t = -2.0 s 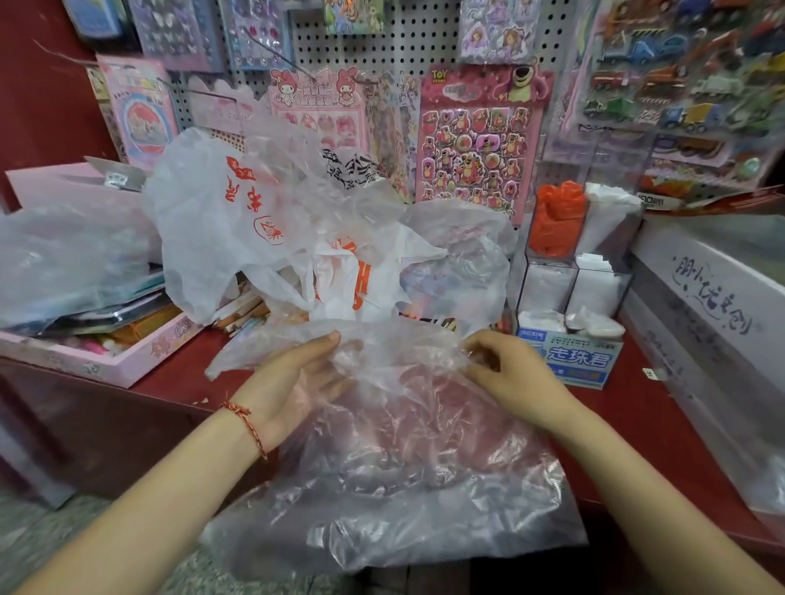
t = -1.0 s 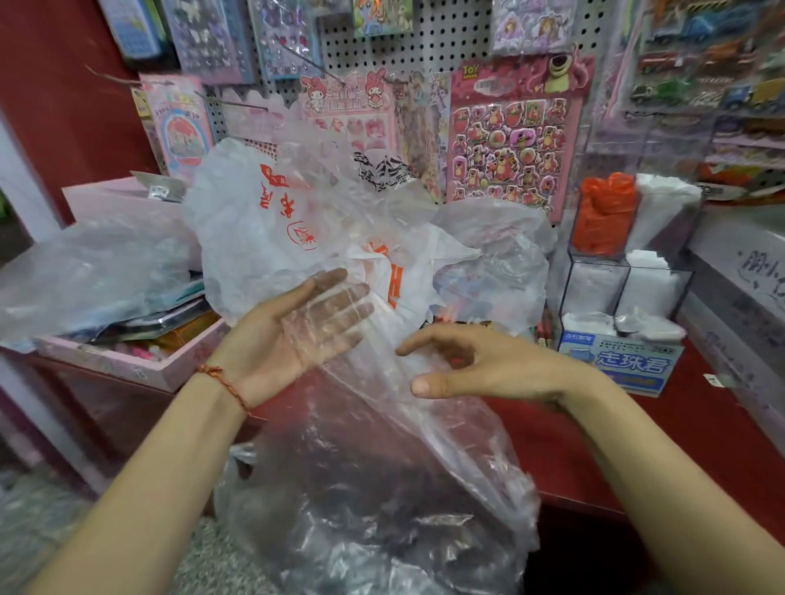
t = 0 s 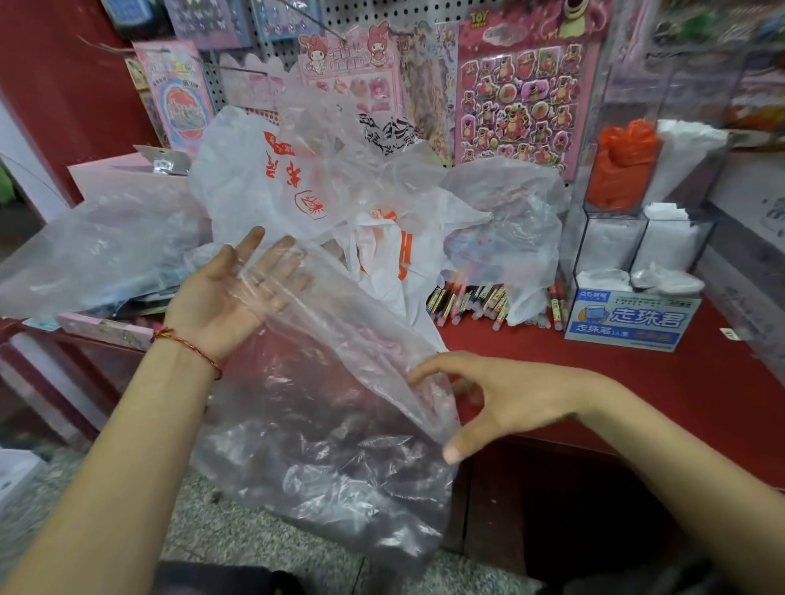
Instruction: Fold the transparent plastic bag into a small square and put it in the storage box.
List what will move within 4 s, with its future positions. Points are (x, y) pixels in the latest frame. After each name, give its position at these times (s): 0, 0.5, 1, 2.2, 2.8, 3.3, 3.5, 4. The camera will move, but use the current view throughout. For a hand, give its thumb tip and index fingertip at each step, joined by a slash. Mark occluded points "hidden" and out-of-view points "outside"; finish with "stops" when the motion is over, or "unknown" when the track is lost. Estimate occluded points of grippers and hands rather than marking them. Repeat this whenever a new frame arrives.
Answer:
transparent plastic bag: (337, 411) (339, 408) (426, 406) (387, 409) (385, 396) (402, 403) (421, 435) (473, 407)
left hand: (250, 246)/(273, 232) (230, 263)/(253, 248) (247, 272)/(255, 269) (348, 273)/(349, 280) (305, 258)/(313, 281) (312, 250)/(323, 263) (378, 266)/(388, 275) (380, 353)/(359, 362)
right hand: (437, 458)/(400, 389) (455, 401)/(480, 408) (514, 308)/(528, 294) (506, 350)/(493, 336) (492, 314)/(504, 334) (514, 336)/(536, 347) (450, 328)/(440, 294) (515, 253)/(515, 269)

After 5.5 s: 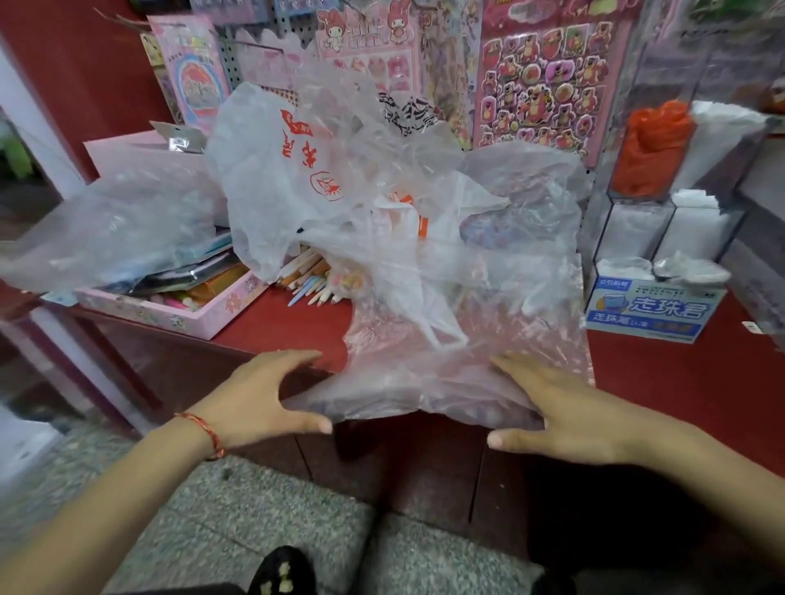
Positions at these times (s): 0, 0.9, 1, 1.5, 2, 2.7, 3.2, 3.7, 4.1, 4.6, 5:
transparent plastic bag: (448, 331) (452, 353) (449, 357) (453, 359) (459, 357) (419, 369) (447, 389) (447, 358) (446, 367) (454, 365) (452, 364)
left hand: (332, 429)/(327, 347) (257, 369)/(256, 375) (256, 378)/(256, 381) (422, 468)/(423, 378) (345, 418)/(382, 381) (254, 309)/(279, 333) (460, 366)/(440, 369) (428, 321)/(413, 333) (432, 346)/(407, 353) (395, 338)/(367, 344) (440, 334)/(410, 345)
right hand: (504, 450)/(481, 347) (546, 457)/(519, 373) (555, 498)/(525, 374) (567, 455)/(510, 397) (564, 431)/(523, 388) (555, 369)/(558, 381) (530, 365)/(536, 378) (539, 325)/(546, 358) (558, 343)/(577, 359) (580, 323)/(592, 351) (576, 336)/(591, 356)

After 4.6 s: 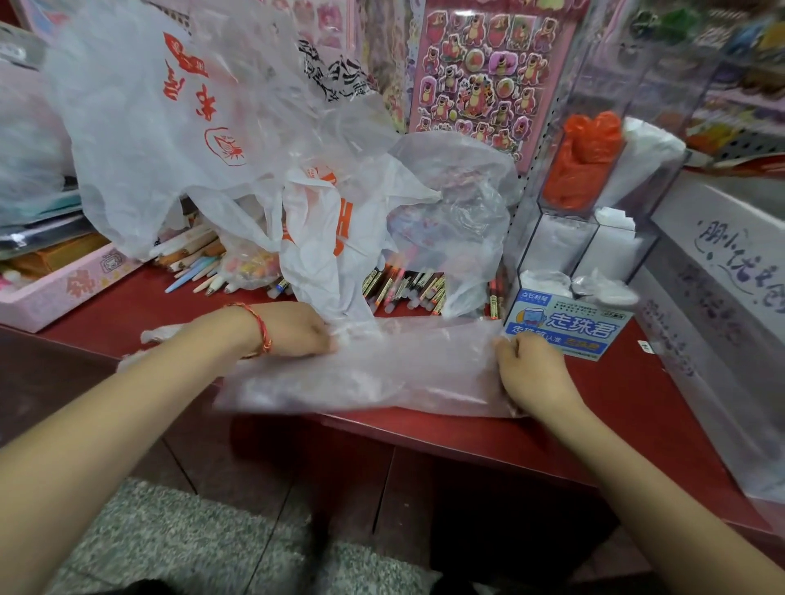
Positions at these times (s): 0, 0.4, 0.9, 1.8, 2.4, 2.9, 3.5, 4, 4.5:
transparent plastic bag: (368, 371) (363, 373) (360, 384) (363, 388) (362, 388) (361, 388) (375, 384) (364, 380) (372, 372)
left hand: (307, 334)/(272, 340) (352, 337)/(316, 349) (344, 336)/(320, 352) (320, 417)/(332, 337) (299, 407)/(314, 328) (262, 359)/(249, 316) (336, 413)/(357, 391) (291, 427)/(305, 389) (287, 386)/(297, 391)
right hand: (500, 335)/(509, 365) (494, 348)/(507, 371) (499, 350)/(504, 359) (514, 372)/(523, 333) (398, 390)/(412, 330) (454, 402)/(460, 336) (466, 404)/(460, 336) (440, 400)/(442, 381) (461, 431)/(434, 385)

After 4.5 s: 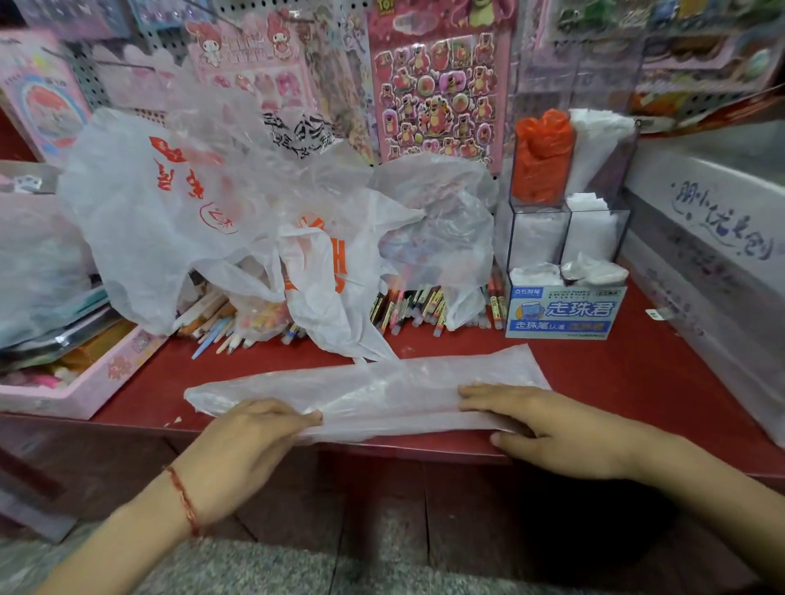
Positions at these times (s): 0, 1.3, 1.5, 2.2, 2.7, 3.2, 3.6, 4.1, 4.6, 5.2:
transparent plastic bag: (386, 395) (388, 384) (397, 381) (367, 386) (368, 386) (363, 382) (308, 446) (299, 496) (273, 483) (256, 491)
left hand: (310, 425)/(323, 426) (277, 368)/(265, 369) (389, 371)/(383, 348) (404, 432)/(392, 354) (297, 424)/(276, 366) (337, 418)/(318, 417) (382, 446)/(394, 459) (323, 496)/(344, 495) (336, 528)/(366, 510) (297, 564)/(337, 523)
right hand: (481, 434)/(448, 395) (505, 339)/(515, 334) (501, 339)/(511, 331) (380, 436)/(379, 364) (458, 427)/(455, 347) (466, 413)/(442, 357) (383, 569)/(367, 499) outside (318, 519)/(306, 521) (321, 574)/(283, 568)

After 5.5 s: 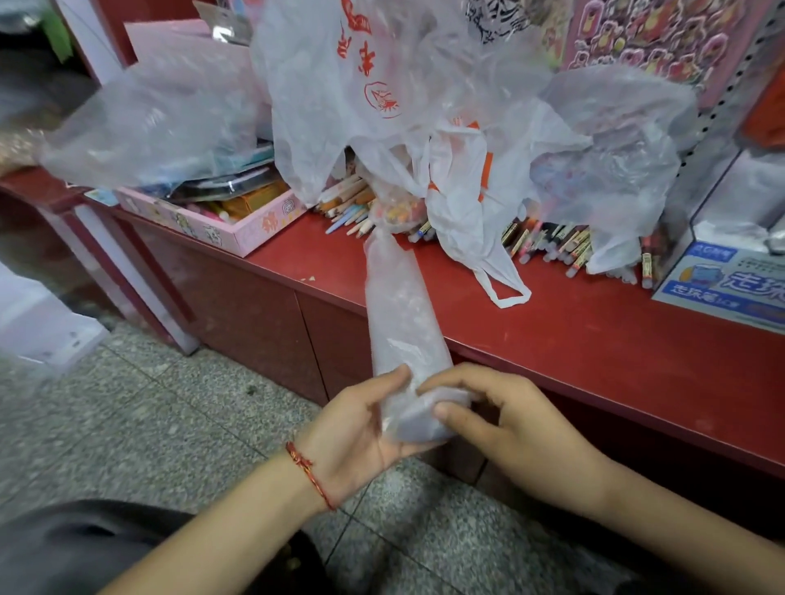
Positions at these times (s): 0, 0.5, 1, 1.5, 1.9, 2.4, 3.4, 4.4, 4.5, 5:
transparent plastic bag: (408, 341) (425, 351) (416, 345) (429, 365) (415, 365) (419, 370) (424, 396) (544, 295) (585, 270) (689, 240)
left hand: (414, 368)/(452, 385) (456, 394)/(459, 394) (420, 387)/(446, 385) (411, 361)/(464, 379) (429, 398)/(441, 392) (433, 365)/(463, 386) (445, 407)/(464, 392) (551, 250)/(559, 258) (622, 213)/(568, 227) (734, 272)/(712, 206)
right hand: (429, 405)/(411, 397) (436, 374)/(444, 339) (437, 428)/(415, 386) (442, 399)/(442, 372) (462, 375)/(465, 348) (443, 441)/(408, 421) (461, 417)/(426, 405) (564, 254)/(555, 272) (605, 235)/(590, 250) (680, 247)/(683, 201)

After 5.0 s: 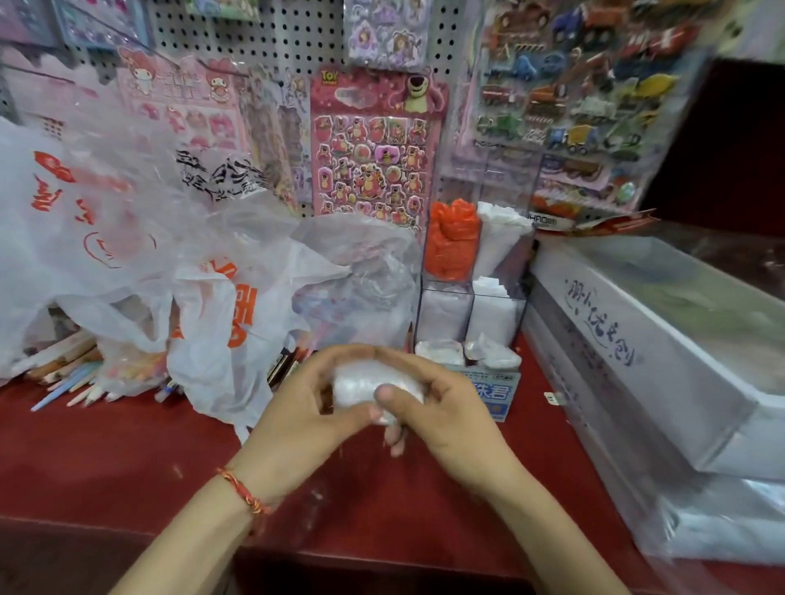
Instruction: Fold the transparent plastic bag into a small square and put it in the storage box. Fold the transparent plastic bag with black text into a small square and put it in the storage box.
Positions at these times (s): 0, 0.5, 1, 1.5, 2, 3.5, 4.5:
transparent plastic bag: (372, 386) (405, 396) (485, 278) (517, 183) (548, 185) hidden (484, 230)
left hand: (396, 419)/(384, 352) (401, 395)/(399, 399) (471, 301)/(477, 292) (454, 255)/(476, 216) (497, 234)/(512, 205) (337, 322)/(355, 297) (158, 393)/(166, 355)
right hand: (371, 391)/(365, 349) (404, 404)/(408, 407) (480, 277)/(488, 241) (524, 178)/(523, 159) (553, 179)/(557, 162) (489, 201)/(459, 179) (250, 381)/(229, 368)

